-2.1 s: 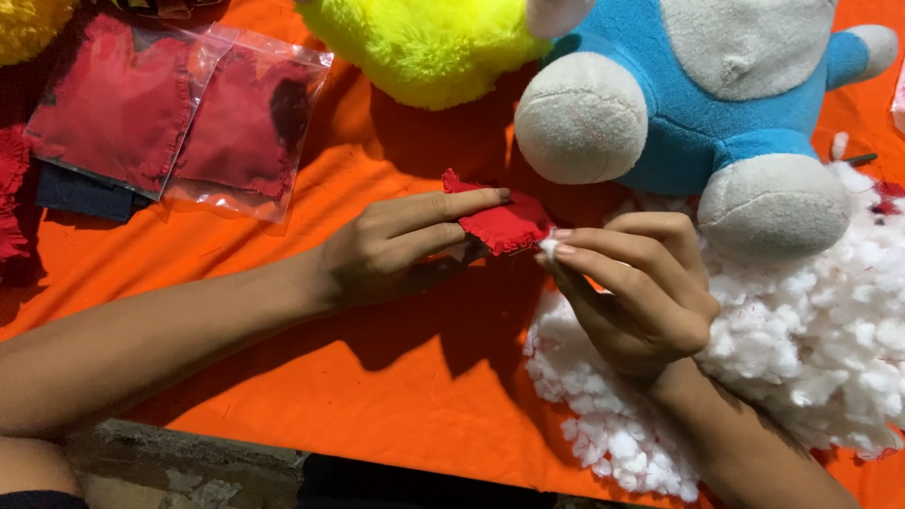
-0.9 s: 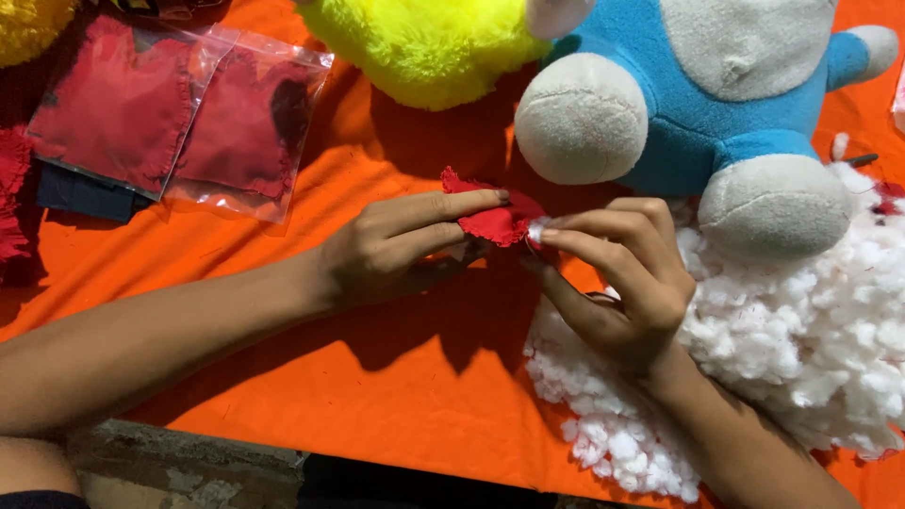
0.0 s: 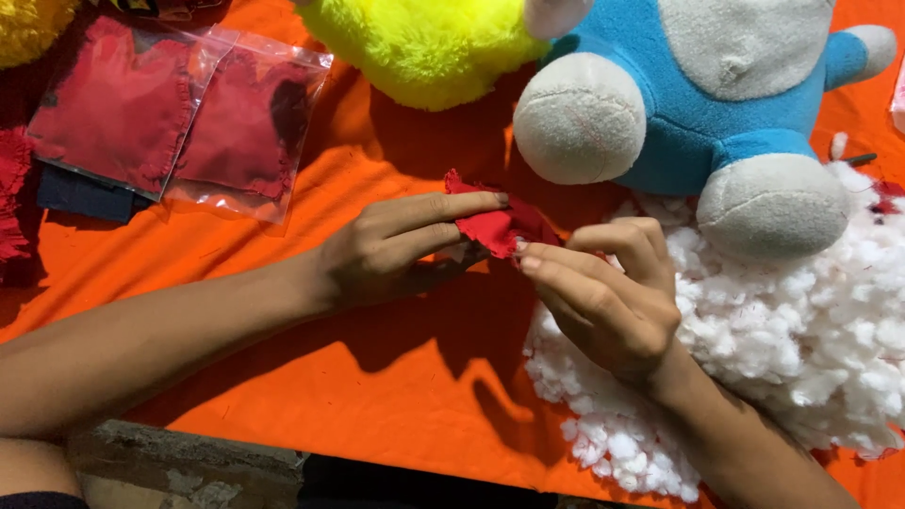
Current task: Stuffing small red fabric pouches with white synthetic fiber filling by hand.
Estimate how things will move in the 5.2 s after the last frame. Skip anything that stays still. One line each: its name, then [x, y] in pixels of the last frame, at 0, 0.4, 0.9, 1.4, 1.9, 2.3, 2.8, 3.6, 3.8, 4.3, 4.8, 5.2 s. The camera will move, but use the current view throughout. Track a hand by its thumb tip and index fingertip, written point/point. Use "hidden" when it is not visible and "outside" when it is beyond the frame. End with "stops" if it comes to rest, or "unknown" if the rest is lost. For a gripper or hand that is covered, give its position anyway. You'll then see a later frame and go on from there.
small red fabric pouch: [498, 223] [501, 227] [499, 223] [501, 228] [495, 241] [493, 237] [488, 219] [496, 230] stops
left hand: [470, 256]/[486, 225] [472, 258]/[478, 238] [475, 253]/[487, 223] [477, 273]/[492, 231] [471, 262]/[488, 268] [465, 279]/[467, 263] [470, 276]/[479, 263] [470, 284]/[500, 237] [470, 280]/[498, 234] [467, 286]/[478, 260] [471, 277]/[494, 240] [467, 280]/[488, 249]
right hand: [526, 271]/[530, 260] [536, 255]/[554, 236] [540, 245]/[556, 225] [541, 246]/[567, 218] [527, 265]/[519, 236] [515, 264]/[510, 225] [516, 269]/[494, 229] [536, 268]/[549, 245] [529, 268]/[546, 253] [531, 263]/[542, 253] [537, 258]/[548, 236] [544, 256]/[539, 243]

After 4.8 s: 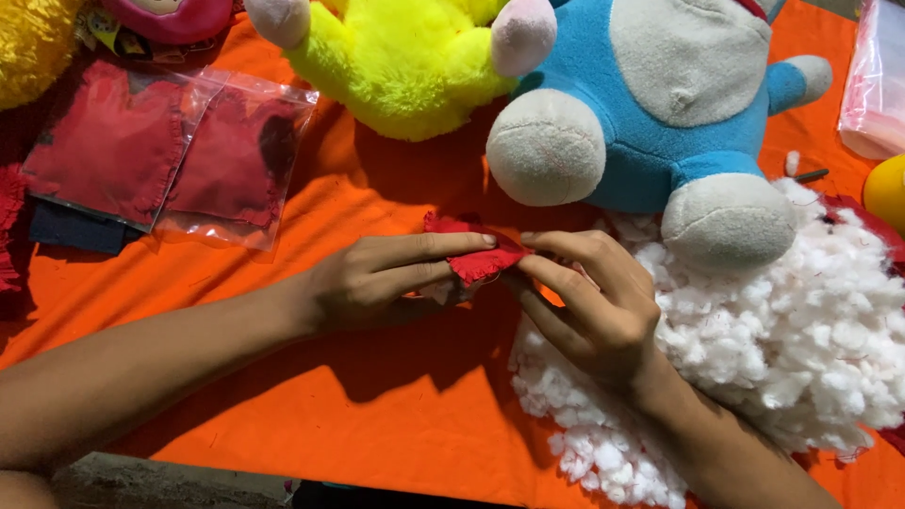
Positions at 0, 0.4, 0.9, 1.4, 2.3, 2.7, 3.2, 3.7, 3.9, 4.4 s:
small red fabric pouch: [478, 254] [477, 256] [472, 252] [472, 254] [470, 250] [475, 243] [470, 245] [486, 234] [488, 235] [454, 227]
left hand: [452, 296]/[472, 260] [448, 299]/[467, 269] [445, 285]/[485, 246] [458, 307]/[487, 267] [457, 308]/[487, 298] [460, 309]/[493, 297] [457, 294]/[470, 285] [469, 312]/[476, 219] [449, 322]/[476, 228] [451, 273]/[489, 244]
right hand: [513, 275]/[521, 255] [519, 273]/[514, 261] [526, 270]/[506, 259] [496, 281]/[515, 267] [521, 267]/[524, 287] [515, 275]/[513, 278] [512, 284]/[502, 274] [496, 310]/[500, 288] [500, 292]/[498, 288] [556, 273]/[527, 243]

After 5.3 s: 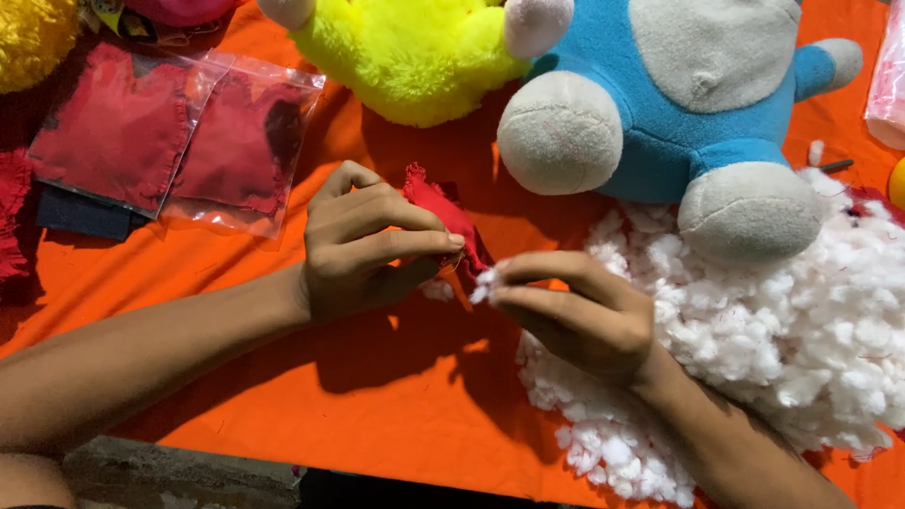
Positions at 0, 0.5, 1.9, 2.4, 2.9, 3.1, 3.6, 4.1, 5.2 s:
small red fabric pouch: [447, 219] [447, 225] [460, 239] [471, 256] [472, 262] [474, 264] [476, 265] [473, 267] [476, 287]
white fiber tuft: [484, 286] [487, 292] [496, 281] [486, 286] [490, 303] [492, 301] [490, 303] hidden hidden
left hand: [449, 241]/[459, 242] [458, 274]/[463, 260] [455, 273]/[462, 282] [452, 289]/[477, 287] [452, 291]/[479, 286] [457, 284]/[480, 278] [453, 290]/[484, 281] [448, 293]/[480, 288] [467, 309]/[484, 257]
right hand: [500, 290]/[494, 295] [490, 293]/[488, 299] [482, 303]/[492, 293] [518, 314]/[480, 300] [515, 289]/[488, 278] [524, 281]/[503, 290] [502, 306]/[499, 284] [495, 304]/[502, 295] [507, 303]/[525, 309]

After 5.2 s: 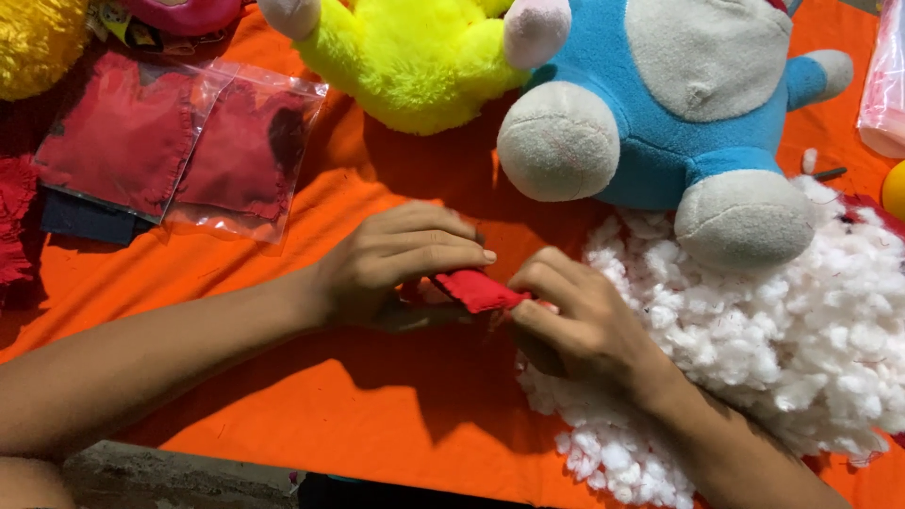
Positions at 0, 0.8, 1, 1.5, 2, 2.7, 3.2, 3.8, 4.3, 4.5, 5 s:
small red fabric pouch: [477, 290] [466, 280] [465, 284] [468, 307] [470, 307] [429, 190] [458, 272] [459, 289] [457, 297] [454, 286] [456, 294]
white fiber tuft: hidden hidden hidden hidden hidden [455, 268] [507, 281] [496, 291] [494, 296] [486, 289] [487, 297]
left hand: [468, 311]/[484, 260] [466, 304]/[482, 250] [469, 310]/[485, 257] [465, 319]/[488, 279] [466, 324]/[488, 288] [409, 186]/[422, 163] [451, 282]/[470, 251] [442, 297]/[475, 272] [457, 295]/[482, 280] [450, 293]/[479, 268] [445, 307]/[478, 283]
right hand: [507, 305]/[525, 312] [477, 311]/[498, 311] [474, 313]/[491, 310] [475, 340]/[485, 322] [481, 313]/[497, 326] [459, 329]/[463, 289] [514, 291]/[515, 276] [503, 304]/[524, 278] [495, 310]/[517, 281] [504, 301]/[557, 259] [526, 314]/[526, 287]

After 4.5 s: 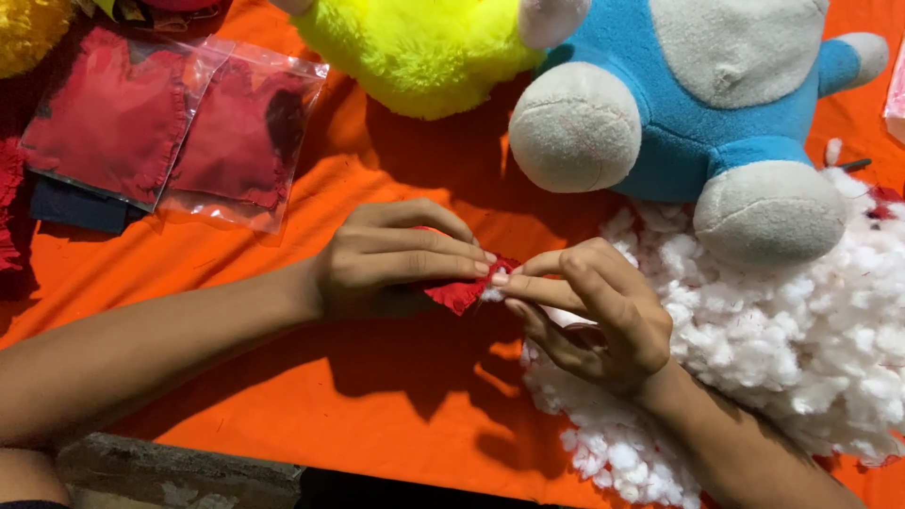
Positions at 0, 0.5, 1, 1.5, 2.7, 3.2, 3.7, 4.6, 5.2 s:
small red fabric pouch: [461, 284] [463, 293] [457, 287] [463, 294] [462, 302] [465, 295] [471, 301] [464, 254] [475, 306]
left hand: [456, 292]/[487, 265] [451, 307]/[486, 280] [453, 297]/[476, 270] [457, 298]/[485, 282] [470, 300]/[478, 286] [473, 302]/[479, 290] [480, 308]/[485, 297] [478, 277]/[472, 238] [473, 303]/[495, 284]
right hand: [512, 299]/[573, 258] [536, 315]/[537, 286] [502, 301]/[509, 285] [493, 286]/[500, 288] [463, 323]/[482, 331] [486, 316]/[504, 327] [479, 322]/[507, 336] [591, 270]/[635, 234] [558, 263]/[556, 246]

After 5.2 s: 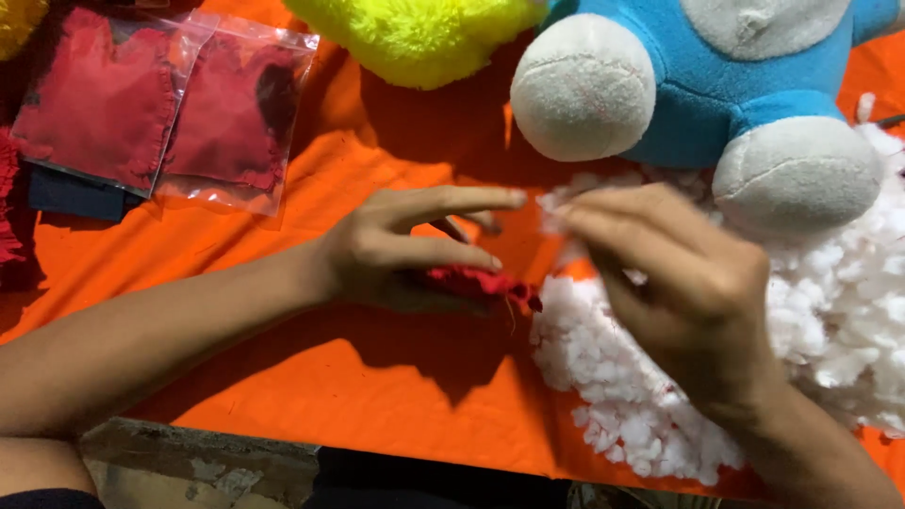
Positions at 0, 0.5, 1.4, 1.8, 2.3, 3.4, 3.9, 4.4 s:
small red fabric pouch: [478, 284] [469, 285] [455, 243] [454, 254] stops
white fiber tuft: [556, 219] [512, 266] [523, 283] [510, 277] [501, 282] [509, 276] [502, 269] hidden
left hand: [475, 282]/[498, 261] [465, 303]/[486, 266] [455, 257]/[452, 212] [460, 276]/[461, 225] [451, 273]/[459, 227] stops
right hand: [564, 237]/[562, 219] [520, 283]/[523, 268] [530, 290]/[529, 269] [528, 297]/[520, 273] [510, 298]/[499, 278] [508, 270]/[532, 260] [505, 286]/[566, 251] [502, 305]/[509, 267]

